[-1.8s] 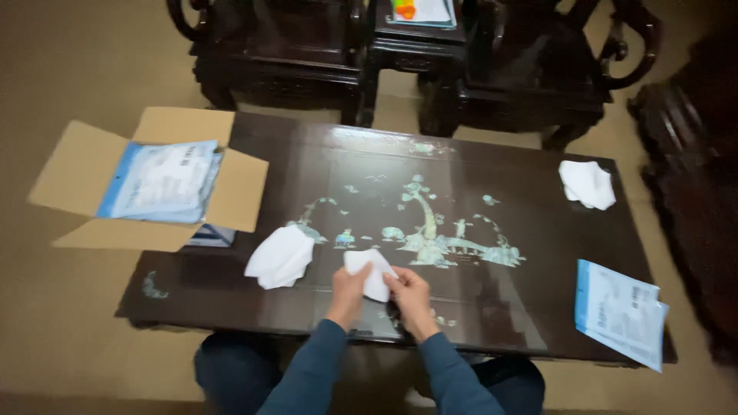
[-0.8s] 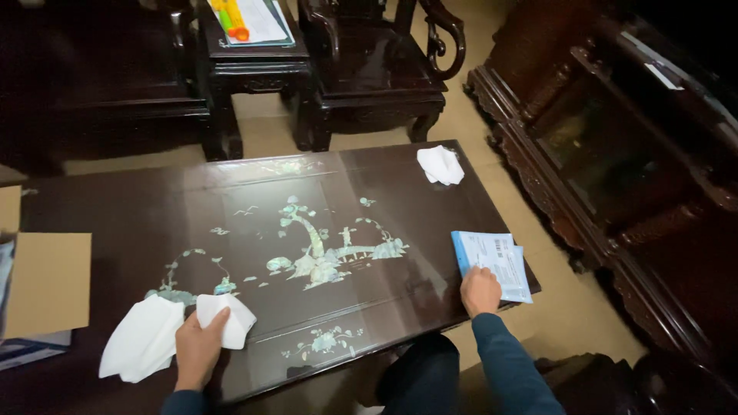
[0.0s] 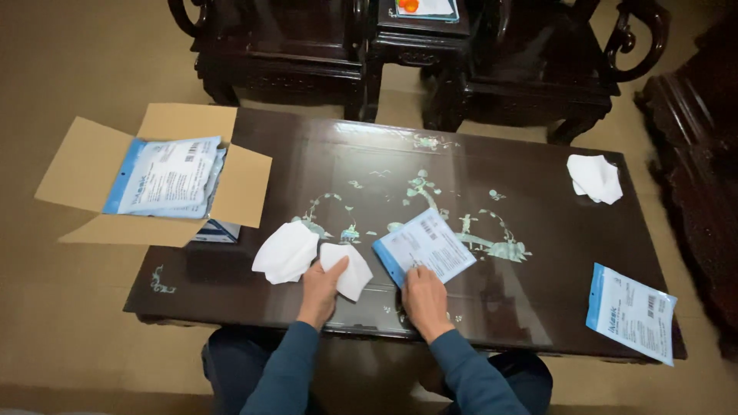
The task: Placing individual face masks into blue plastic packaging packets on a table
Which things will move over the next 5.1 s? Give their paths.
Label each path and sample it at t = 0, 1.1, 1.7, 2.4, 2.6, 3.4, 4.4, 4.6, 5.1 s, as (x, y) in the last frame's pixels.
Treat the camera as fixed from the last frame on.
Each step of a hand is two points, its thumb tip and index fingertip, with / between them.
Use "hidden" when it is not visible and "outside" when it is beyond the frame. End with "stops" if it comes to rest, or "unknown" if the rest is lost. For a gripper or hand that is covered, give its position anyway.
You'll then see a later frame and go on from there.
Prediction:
blue plastic mask packet: (423, 249) (406, 267) (412, 276) (399, 269) (397, 269) (432, 265) stops
white folded face mask: (286, 251) (286, 251) (286, 251) (286, 251) (286, 251) (281, 247) (383, 306) (384, 310) (391, 300)
left hand: (353, 257)/(348, 257) (377, 257)/(399, 267) (406, 272)/(400, 271) (386, 277)/(381, 258) (389, 282)/(384, 261) (289, 253)/(279, 237) (380, 284)/(384, 279) (382, 278)/(387, 284) (371, 269)/(384, 283)
right hand: (409, 285)/(411, 283) (385, 296)/(388, 298) (428, 282)/(432, 272) (397, 288)/(397, 267) (405, 290)/(401, 265) (434, 281)/(435, 269) (412, 303)/(392, 282) (398, 295)/(387, 284) (400, 275)/(400, 284)

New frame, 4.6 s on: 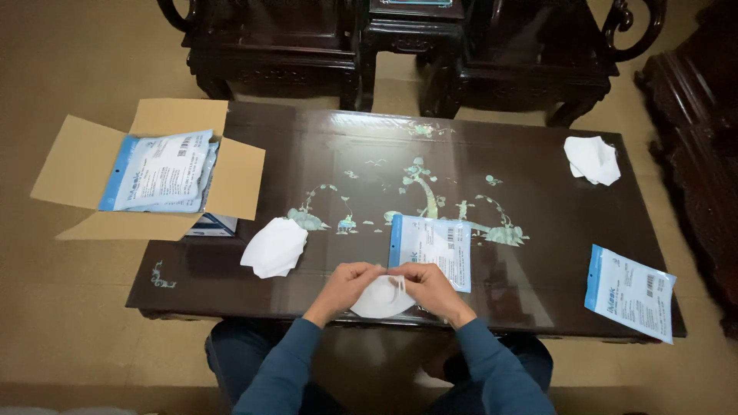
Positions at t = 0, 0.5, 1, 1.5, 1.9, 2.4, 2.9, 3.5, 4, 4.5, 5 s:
blue plastic mask packet: (431, 254) (431, 254) (431, 254) (431, 254) (431, 254) (433, 255) (436, 247) (435, 249) (432, 246) (405, 250) (413, 257)
white folded face mask: (383, 297) (389, 287) (387, 282) (392, 284) (384, 264) (377, 254) (382, 243) (390, 252) (393, 252) hidden hidden
left hand: (379, 265)/(385, 271) (369, 258)/(383, 271) (380, 270)/(366, 262) (392, 282)/(387, 269) (384, 256)/(382, 255) (382, 249)/(384, 250) (386, 242)/(387, 242) (393, 252)/(393, 256) (399, 254)/(401, 259) (408, 252)/(415, 256) (405, 251)/(408, 248)
right hand: (396, 282)/(385, 272) (399, 262)/(399, 272) (398, 270)/(406, 267) (398, 281)/(400, 265) (402, 267)/(400, 268) (401, 257)/(420, 248) (407, 255)/(414, 258) (415, 262)/(418, 267) (410, 264)/(412, 271) (398, 276)/(400, 273) (431, 270)/(432, 259)

